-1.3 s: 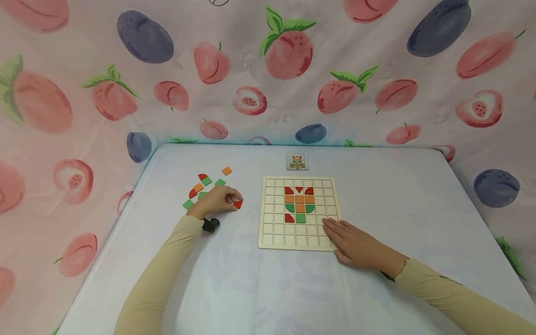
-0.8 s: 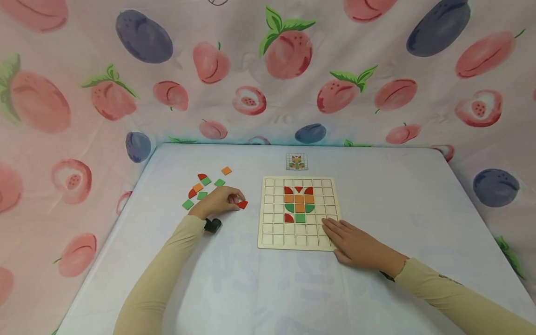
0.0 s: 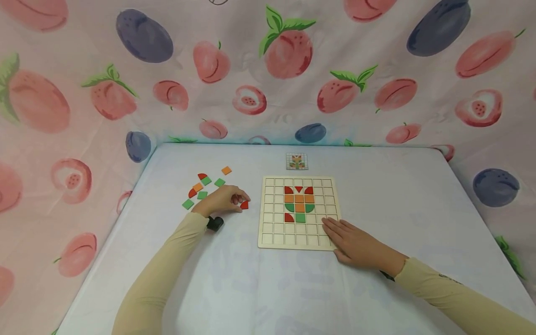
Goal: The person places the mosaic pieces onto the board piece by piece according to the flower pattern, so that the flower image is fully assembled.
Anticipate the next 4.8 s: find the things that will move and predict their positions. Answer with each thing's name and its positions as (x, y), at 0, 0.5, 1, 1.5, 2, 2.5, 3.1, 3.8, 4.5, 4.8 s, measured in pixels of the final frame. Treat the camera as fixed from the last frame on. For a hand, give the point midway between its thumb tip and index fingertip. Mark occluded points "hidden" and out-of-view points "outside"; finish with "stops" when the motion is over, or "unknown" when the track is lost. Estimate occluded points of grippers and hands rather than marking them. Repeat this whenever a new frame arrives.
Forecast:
red quarter-circle mosaic piece: (245, 205) (246, 204) (265, 203) (290, 211) (306, 217) (311, 218) stops
left hand: (247, 207) (249, 205) (268, 204) (293, 213) (308, 220) (314, 219) (313, 220) (308, 215) (263, 195) (237, 190)

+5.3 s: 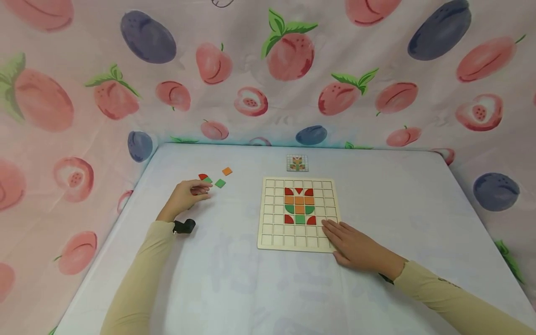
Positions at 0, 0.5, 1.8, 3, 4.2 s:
green square mosaic piece: (203, 196) (203, 196) (203, 195) (209, 194) (271, 212)
left hand: (213, 192) (208, 195) (204, 196) (211, 194) (273, 214)

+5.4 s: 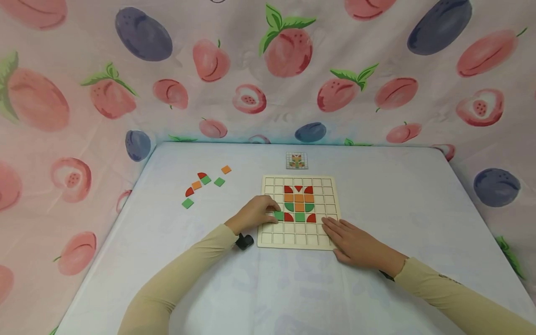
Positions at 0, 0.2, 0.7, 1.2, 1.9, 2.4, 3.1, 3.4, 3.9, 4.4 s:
left hand: (281, 217) (281, 217) (280, 217) (280, 218) (279, 217) (253, 188) (223, 182) stops

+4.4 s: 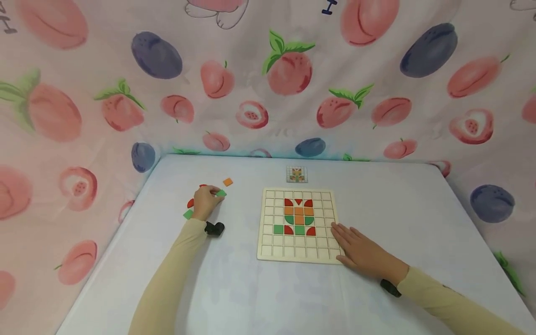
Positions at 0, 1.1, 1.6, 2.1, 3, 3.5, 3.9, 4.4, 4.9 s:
green square mosaic piece: (221, 194) (222, 195) (232, 194) (253, 195) (304, 219) (318, 225) (320, 230) stops
left hand: (224, 195) (222, 195) (232, 195) (254, 197) (304, 220) (319, 227) (321, 231) stops

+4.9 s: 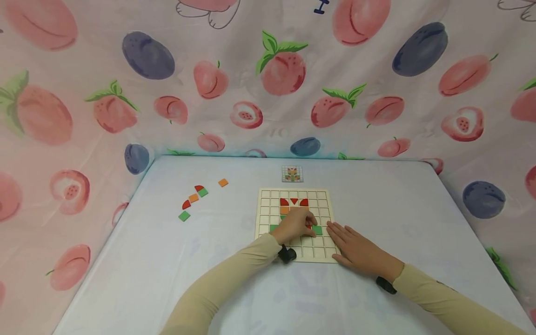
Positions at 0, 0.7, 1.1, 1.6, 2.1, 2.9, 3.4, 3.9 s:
left hand: (318, 230) (302, 223) (275, 209) (233, 200) (202, 196) (194, 210) (196, 213) (193, 215)

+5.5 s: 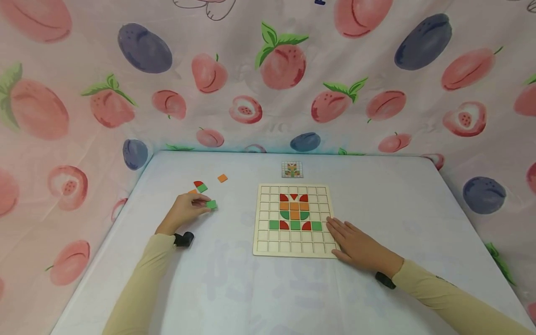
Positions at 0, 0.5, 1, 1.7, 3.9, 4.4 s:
green square mosaic piece: (211, 204) (240, 208) (268, 217) (291, 232) (295, 235) (295, 235)
left hand: (213, 206) (240, 209) (269, 218) (292, 232) (269, 204) (230, 180)

